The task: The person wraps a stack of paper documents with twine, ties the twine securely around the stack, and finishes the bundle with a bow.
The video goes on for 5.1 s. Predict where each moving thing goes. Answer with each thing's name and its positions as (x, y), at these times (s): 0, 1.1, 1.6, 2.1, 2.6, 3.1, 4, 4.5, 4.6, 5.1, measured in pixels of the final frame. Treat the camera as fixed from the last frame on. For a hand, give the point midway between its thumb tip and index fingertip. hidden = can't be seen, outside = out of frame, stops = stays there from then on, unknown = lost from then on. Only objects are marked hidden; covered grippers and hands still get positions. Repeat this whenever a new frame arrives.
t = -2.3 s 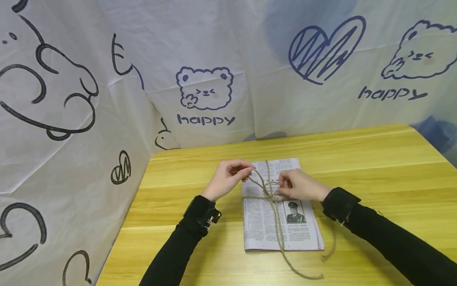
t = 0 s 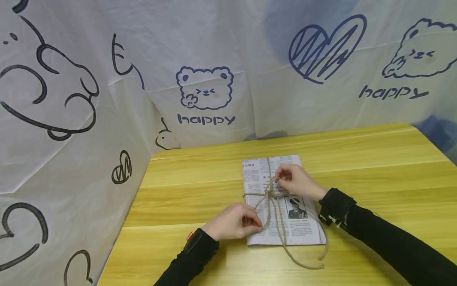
left hand: (258, 226) (259, 219) (253, 179) (261, 175) (265, 179) (265, 180) (262, 178) (253, 178) (251, 179) (241, 180)
right hand: (273, 179) (272, 176) (272, 176) (272, 175) (272, 175) (274, 176) (273, 202) (288, 189) (291, 189) (297, 188)

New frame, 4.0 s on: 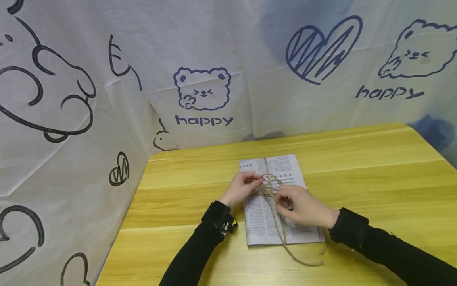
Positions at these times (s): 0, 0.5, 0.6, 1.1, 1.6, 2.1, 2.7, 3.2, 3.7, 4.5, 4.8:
left hand: (260, 178) (252, 179) (250, 179) (239, 181) (235, 186) (234, 187) (249, 184) (243, 188) (250, 196) stops
right hand: (272, 203) (286, 189) (289, 189) (295, 188) (303, 183) (309, 176) (307, 171) (309, 175) (301, 173) (301, 186) (284, 208)

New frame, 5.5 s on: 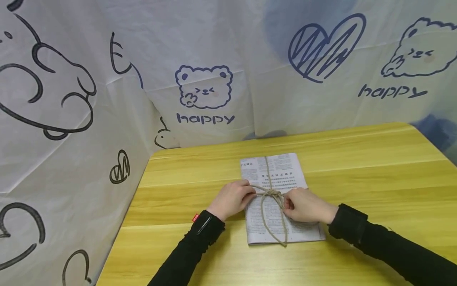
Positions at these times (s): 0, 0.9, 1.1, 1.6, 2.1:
left hand: (253, 193) (246, 192) (245, 193) stops
right hand: (282, 206) (296, 195) (301, 195) (303, 196) (304, 192)

